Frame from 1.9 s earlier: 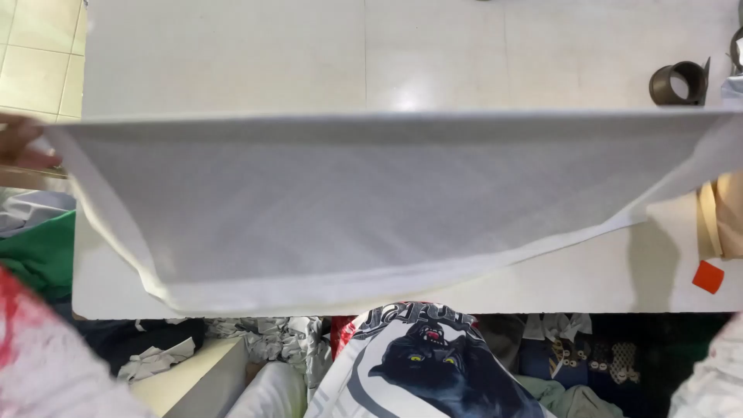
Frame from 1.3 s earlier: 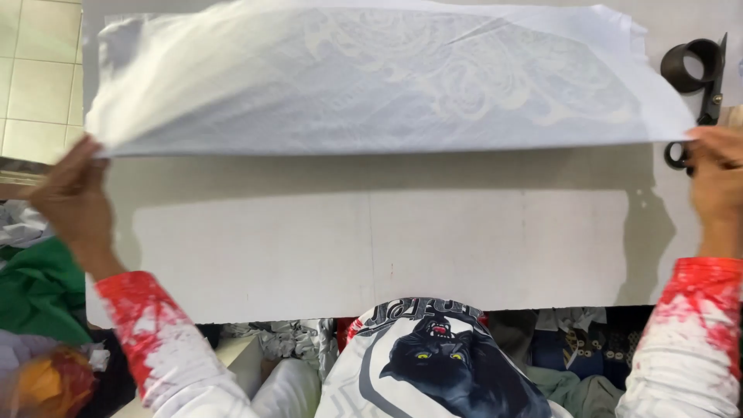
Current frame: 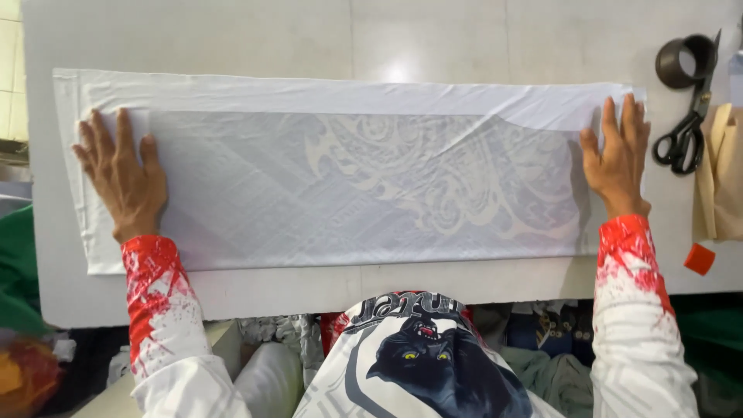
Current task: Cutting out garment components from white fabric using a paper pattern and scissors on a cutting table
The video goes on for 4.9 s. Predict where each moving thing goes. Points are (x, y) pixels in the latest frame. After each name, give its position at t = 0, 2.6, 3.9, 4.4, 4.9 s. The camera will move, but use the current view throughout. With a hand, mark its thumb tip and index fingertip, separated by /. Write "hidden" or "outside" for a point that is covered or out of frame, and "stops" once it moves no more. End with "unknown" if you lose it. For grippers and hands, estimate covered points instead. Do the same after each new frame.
brown paper pattern: (720, 174) outside (439, 222) (458, 204) (454, 192)
left hand: (147, 136)/(121, 111) (582, 218)/(609, 207) (366, 182)/(358, 172) (349, 160)/(341, 151) (342, 190)/(320, 164)

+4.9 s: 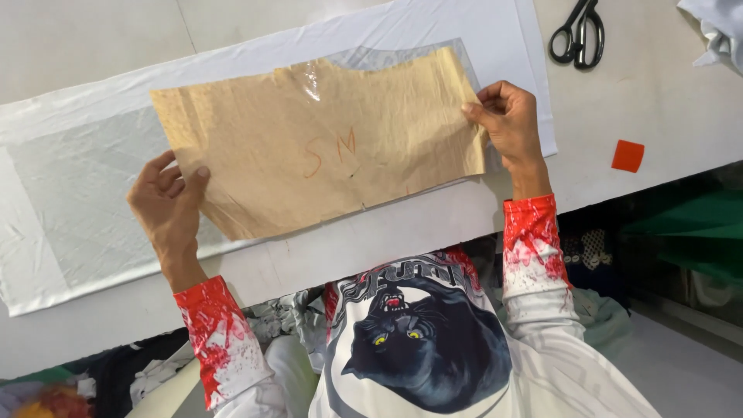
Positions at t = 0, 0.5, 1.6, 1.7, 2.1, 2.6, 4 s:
brown paper pattern: (325, 142) (336, 145) (338, 144) (337, 143) (337, 143) (335, 143) (350, 130)
left hand: (211, 171)/(181, 151) (228, 182)/(189, 157) (222, 194)/(199, 180) (223, 194)/(200, 180) (225, 195)/(200, 181) (225, 196)/(202, 180) (457, 68)/(445, 62)
right hand: (460, 106)/(475, 99) (468, 107)/(483, 87) (480, 111)/(488, 103) (480, 113)/(488, 104) (495, 105)/(498, 107) (458, 137)/(464, 120) (462, 137)/(470, 119)

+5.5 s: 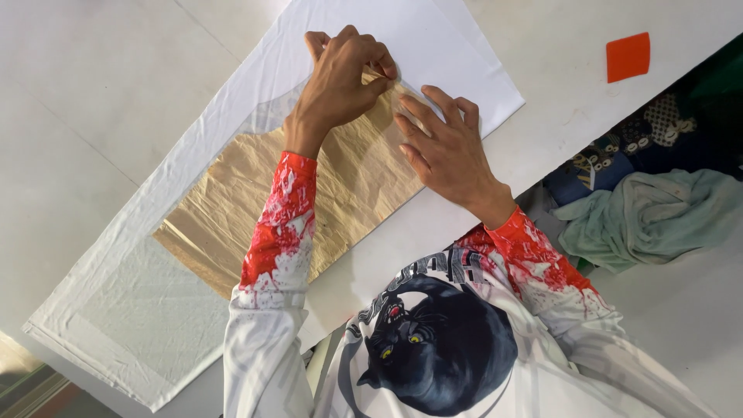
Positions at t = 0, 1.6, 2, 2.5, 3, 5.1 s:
brown paper pattern: (296, 186) (295, 201) (288, 195) stops
left hand: (385, 79)/(387, 82) (246, 310)/(242, 317) (241, 309)/(243, 320) (250, 303)/(248, 308) (255, 304)/(248, 312) (244, 381)/(271, 362)
right hand: (406, 139)/(398, 119) (423, 135)/(415, 103) (431, 122)/(429, 95) (427, 133)/(425, 113) (423, 151)/(426, 112) unknown

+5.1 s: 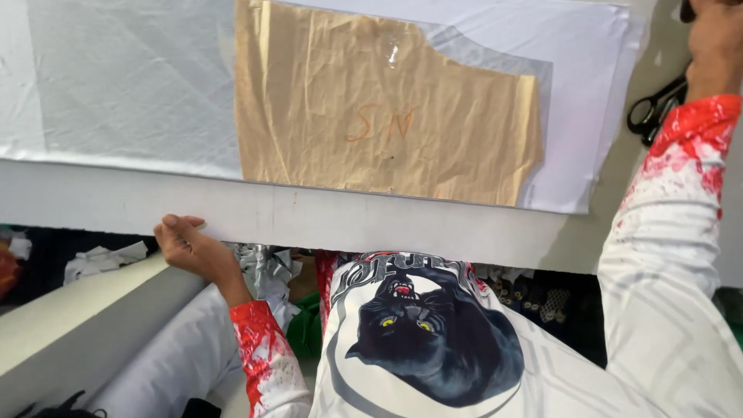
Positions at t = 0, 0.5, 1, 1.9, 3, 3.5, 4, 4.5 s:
dark ring weight: hidden (414, 94) (402, 102) (387, 98) stops
black tailor's scissors: (666, 98) (666, 98) (666, 98) (707, 138) (541, 267) (543, 248) (540, 246) (542, 233)
left hand: (163, 216)/(199, 224) (170, 199)/(203, 220) (173, 196)/(204, 215) (528, 180)/(538, 167) (518, 182)/(541, 157) (527, 184)/(542, 156) stops

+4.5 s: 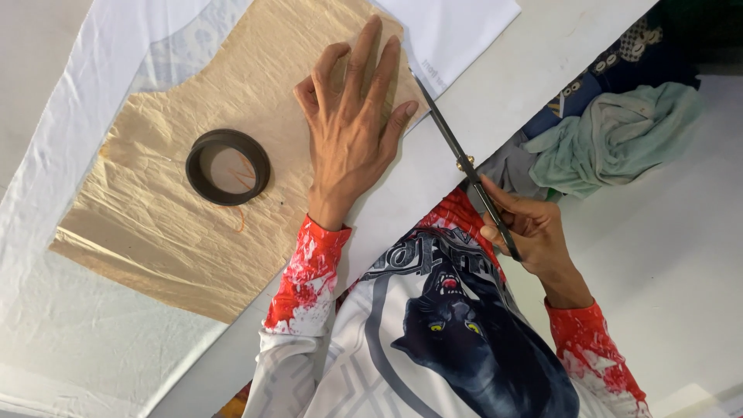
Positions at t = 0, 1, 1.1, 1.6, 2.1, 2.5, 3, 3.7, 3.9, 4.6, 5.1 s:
black tailor's scissors: (466, 166) (444, 163) (440, 157) (429, 155) (418, 149) (410, 141) (412, 138) (442, 132) (476, 124) (503, 70) (516, 71)
left hand: (414, 96)/(396, 45) (401, 95)/(392, 45) (399, 93)/(391, 45) (389, 92)/(390, 46) (390, 94)/(393, 46) (384, 94)/(393, 48) (385, 92)/(394, 45) (386, 89)/(396, 44) (385, 75)/(380, 37) (381, 38)/outside (355, 1)/outside
right hand: (480, 232)/(482, 180) (444, 233)/(457, 183) (440, 231)/(455, 180) (424, 227)/(441, 179) (415, 223)/(431, 174) (405, 217)/(423, 170) (408, 213)/(425, 166) (450, 210)/(455, 157) (510, 190)/(499, 148) (553, 132)/(522, 84) (579, 134)/(539, 88)

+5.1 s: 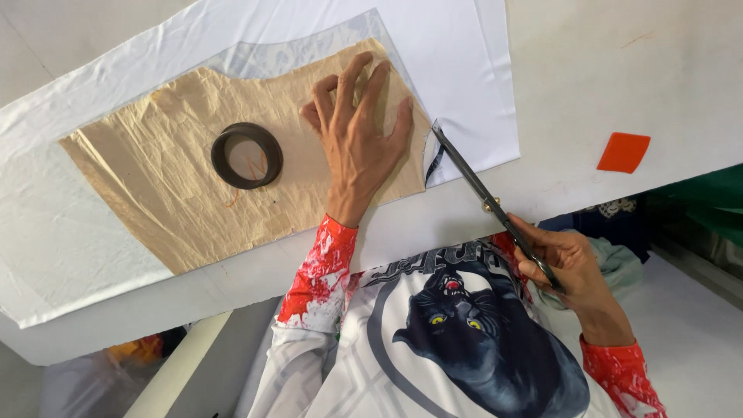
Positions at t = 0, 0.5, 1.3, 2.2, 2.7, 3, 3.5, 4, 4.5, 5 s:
black tailor's scissors: (492, 204) (491, 201) (482, 190) (475, 173) (473, 160) (470, 155) (463, 144) (458, 139) (452, 129) (445, 117)
left hand: (405, 96)/(389, 68) (407, 97)/(392, 63) (415, 108)/(391, 62) (417, 107)/(392, 62) (419, 107)/(392, 61) (421, 108)/(382, 57) stops
right hand: (519, 268)/(509, 218) (518, 264)/(511, 215) (498, 257)/(500, 206) (486, 237)/(493, 187) (486, 230)/(493, 176) (486, 223)/(487, 169) (480, 212)/(481, 158) (474, 213)/(480, 157) (469, 204)/(471, 145) (460, 192)/(464, 135)

